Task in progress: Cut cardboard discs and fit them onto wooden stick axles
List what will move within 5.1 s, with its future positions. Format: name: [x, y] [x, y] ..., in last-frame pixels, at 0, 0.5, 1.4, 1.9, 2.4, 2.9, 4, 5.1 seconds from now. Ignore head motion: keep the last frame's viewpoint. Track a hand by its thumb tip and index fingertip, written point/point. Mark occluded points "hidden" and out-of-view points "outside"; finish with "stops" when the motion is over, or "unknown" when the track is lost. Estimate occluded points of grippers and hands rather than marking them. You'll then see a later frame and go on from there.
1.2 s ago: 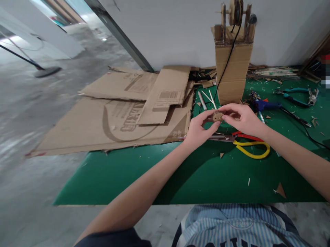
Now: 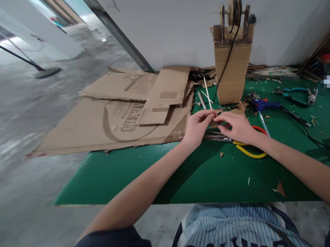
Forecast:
cardboard disc on a wooden stick axle: [213, 119] [213, 120] [210, 116] [211, 117] [215, 120] [219, 120] [220, 115] [220, 115]
plain wooden stick: [207, 97] [207, 97] [207, 97] [207, 97] [207, 97] [210, 97] [173, 82] [223, 86]
scissors with red and yellow handles: [232, 140] [232, 140] [232, 140] [232, 140] [232, 140] [232, 140] [237, 131] [247, 105]
left hand: [215, 115]/[215, 112] [216, 115]/[215, 113] [219, 115]/[214, 119] [219, 116]/[213, 119] [200, 106]/[205, 106] [205, 100]/[211, 100] [180, 89]/[179, 82] [217, 93]/[224, 97]
right hand: [219, 126]/[213, 124] [218, 127]/[210, 124] [218, 129]/[208, 126] [217, 129]/[209, 127] [219, 125]/[213, 122] [222, 122]/[218, 121] [251, 134]/[240, 122] [242, 127]/[239, 104]

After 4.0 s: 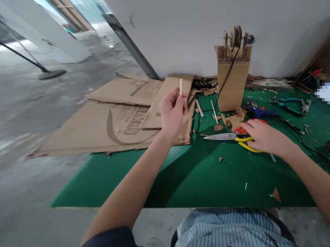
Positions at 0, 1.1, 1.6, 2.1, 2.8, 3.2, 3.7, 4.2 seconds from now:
plain wooden stick: [181, 93] [223, 98] [227, 101] [227, 103] [221, 99] stops
scissors with red and yellow handles: [235, 137] [242, 116] [243, 115] [241, 118] [236, 115] stops
left hand: [184, 97]/[184, 91] [218, 102]/[224, 106] [219, 106]/[223, 106] [221, 109]/[223, 109] [209, 107]/[214, 109] [211, 105]/[212, 110] [213, 103]/[218, 101] [219, 100]/[218, 111]
right hand: [249, 140]/[239, 128] [240, 133]/[238, 112] [239, 135]/[231, 125] [235, 132]/[239, 118] [232, 129]/[238, 135] [228, 121]/[237, 134] [232, 117]/[232, 130] [232, 128]/[239, 134]

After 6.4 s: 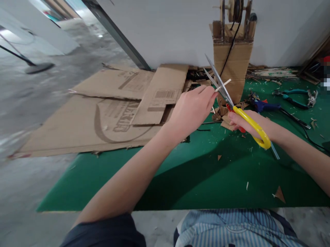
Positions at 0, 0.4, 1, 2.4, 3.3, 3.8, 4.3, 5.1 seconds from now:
plain wooden stick: [217, 90] [218, 90] [216, 89] [222, 77] [239, 115] [221, 86] [218, 85] [219, 97]
scissors with red and yellow handles: [233, 107] [235, 108] [234, 106] [181, 141] [167, 122] stops
teal-handled cutting pliers: [292, 96] [292, 96] [292, 96] [292, 96] [289, 91] [253, 102] [237, 112] [240, 111]
left hand: [213, 95]/[211, 103] [215, 97]/[213, 103] [212, 93]/[209, 102] [218, 82]/[216, 95] [235, 116]/[232, 123] [219, 88]/[218, 102] [216, 86]/[213, 101] [216, 99]/[214, 107]
right hand: [224, 115]/[230, 126] [231, 126]/[232, 128] [224, 121]/[237, 126] [193, 128]/[191, 127] [281, 92]/[290, 87] [264, 84]/[241, 102] [240, 98]/[230, 111] [240, 107]/[235, 111]

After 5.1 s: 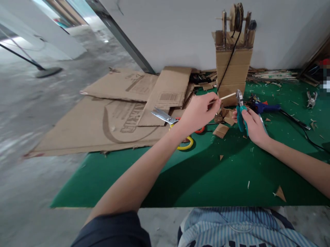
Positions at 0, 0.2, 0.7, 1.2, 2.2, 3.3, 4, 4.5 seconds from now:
plain wooden stick: [221, 99] [221, 97] [215, 92] [219, 93] [226, 104] [226, 105] [210, 78] [202, 80]
teal-handled cutting pliers: [241, 112] [241, 112] [242, 111] [239, 113] [237, 116] stops
left hand: [218, 101]/[216, 109] [218, 100]/[216, 108] [212, 94]/[211, 102] [216, 95]/[214, 106] [222, 106]/[221, 112] [223, 107]/[223, 114] [209, 78]/[217, 85] [211, 84]/[212, 86]
right hand: [242, 108]/[236, 113] [241, 108]/[235, 112] [244, 98]/[234, 113] [236, 128]/[229, 114] [230, 124]/[228, 116] [228, 124]/[228, 117] [228, 125]/[228, 117] [227, 127]/[226, 117]

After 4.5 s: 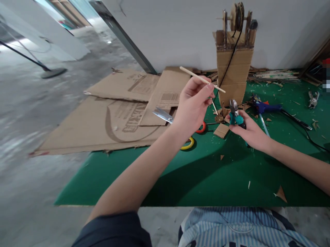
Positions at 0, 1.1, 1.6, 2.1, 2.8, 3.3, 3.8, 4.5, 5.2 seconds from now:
plain wooden stick: [203, 80] [225, 105] [223, 103] [223, 99] [221, 113] [219, 112] [220, 112] [221, 106] [218, 95]
teal-handled cutting pliers: [236, 118] [237, 115] [235, 114] [232, 111] [228, 128] [228, 126] [229, 126] [232, 122] [233, 120]
left hand: [212, 84]/[213, 86] [228, 105]/[226, 107] [226, 104]/[225, 105] [218, 101]/[217, 105] [208, 114]/[213, 120] [212, 109]/[211, 116] [217, 109]/[210, 116] [218, 105]/[213, 112] [211, 96]/[210, 104]
right hand: [227, 126]/[227, 117] [227, 120]/[228, 114] [224, 122]/[227, 121] [223, 120]/[225, 120] [214, 135]/[220, 137] [220, 124]/[219, 132] [222, 125]/[220, 131] [222, 126]/[223, 128] [223, 125]/[225, 127]

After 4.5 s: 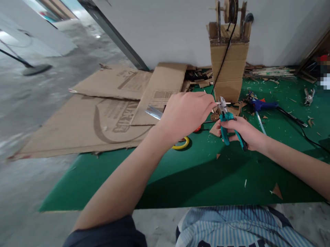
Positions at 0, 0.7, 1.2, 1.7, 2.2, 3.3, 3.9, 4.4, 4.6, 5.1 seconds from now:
plain wooden stick: [217, 104] [212, 92] [217, 100] [218, 101] [218, 102] [214, 108] [216, 107] [214, 106] stops
left hand: [213, 103]/[208, 110] [205, 93]/[205, 102] [212, 100]/[211, 107] [213, 102]/[210, 108] [213, 103]/[211, 108] [213, 107]/[211, 112] [216, 106]/[212, 115] [215, 105]/[213, 112] stops
right hand: [217, 124]/[218, 127] [218, 123]/[221, 126] [219, 123]/[220, 125] [219, 118]/[219, 122] [219, 117]/[221, 127] [211, 133]/[218, 131] [213, 133]/[219, 132] [217, 127]/[217, 129] stops

